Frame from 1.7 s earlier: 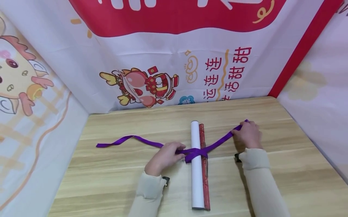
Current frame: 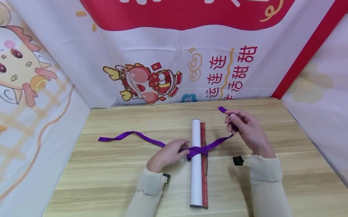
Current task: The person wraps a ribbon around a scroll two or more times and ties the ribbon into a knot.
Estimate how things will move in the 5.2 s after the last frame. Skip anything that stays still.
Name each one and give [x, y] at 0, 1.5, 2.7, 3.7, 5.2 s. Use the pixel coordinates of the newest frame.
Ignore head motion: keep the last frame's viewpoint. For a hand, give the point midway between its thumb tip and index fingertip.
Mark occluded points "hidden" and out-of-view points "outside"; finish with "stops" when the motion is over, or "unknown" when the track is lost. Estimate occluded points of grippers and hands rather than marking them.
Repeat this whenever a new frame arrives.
right hand: [224, 115] [205, 152] [204, 160] [204, 157] [196, 158]

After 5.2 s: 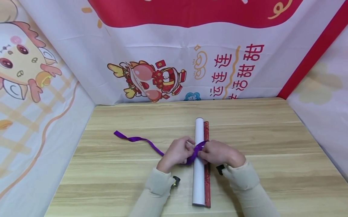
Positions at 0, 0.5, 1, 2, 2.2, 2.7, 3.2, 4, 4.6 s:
purple satin ribbon: [196, 152] [194, 144] [199, 160] [201, 153] [202, 153] [200, 149] [201, 152] [201, 151] [195, 148]
rolled white and red scroll: [200, 163] [200, 163] [200, 163] [200, 163] [200, 163] [200, 163] [200, 163] [200, 163] [195, 157]
left hand: [190, 147] [183, 129] [189, 130] [186, 158] [185, 156] [181, 155] [171, 152] [184, 155] [177, 158]
right hand: [200, 158] [198, 135] [191, 136] unknown

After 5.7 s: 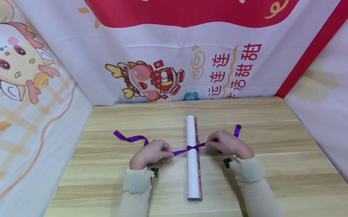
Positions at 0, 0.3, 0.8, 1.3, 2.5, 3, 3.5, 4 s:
left hand: [170, 157] [166, 158] [167, 159] [164, 161] [190, 120] [190, 122] [186, 127] [189, 130]

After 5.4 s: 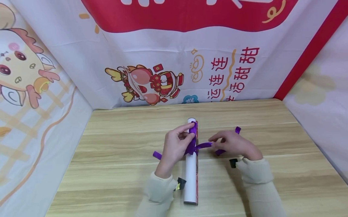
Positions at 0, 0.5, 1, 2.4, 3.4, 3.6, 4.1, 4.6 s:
left hand: [192, 128] [192, 132] [191, 136] [187, 133] [191, 138] [189, 141] [185, 139] [189, 136]
right hand: [209, 142] [233, 143] [230, 139] [202, 154] [174, 163] [166, 161] [170, 181] [205, 180]

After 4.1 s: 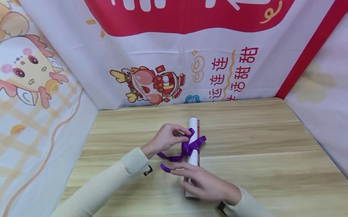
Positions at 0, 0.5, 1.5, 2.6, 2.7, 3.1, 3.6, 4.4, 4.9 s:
right hand: [172, 176] [205, 175] [185, 169] [210, 161] [200, 164] [187, 164] [182, 168] [192, 161] [192, 152]

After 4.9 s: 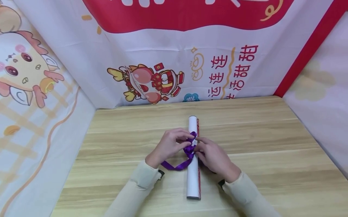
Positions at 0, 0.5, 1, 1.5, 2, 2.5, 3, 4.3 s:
purple satin ribbon: [189, 151] [189, 149] [189, 148] [190, 147] [190, 148] [190, 149] [189, 149] [191, 143]
left hand: [190, 140] [190, 139] [188, 137] [184, 136] [185, 137] [184, 136] [184, 136] [181, 135]
right hand: [192, 152] [191, 145] [190, 143] [191, 141] [191, 143] [190, 145] [190, 149] [194, 139]

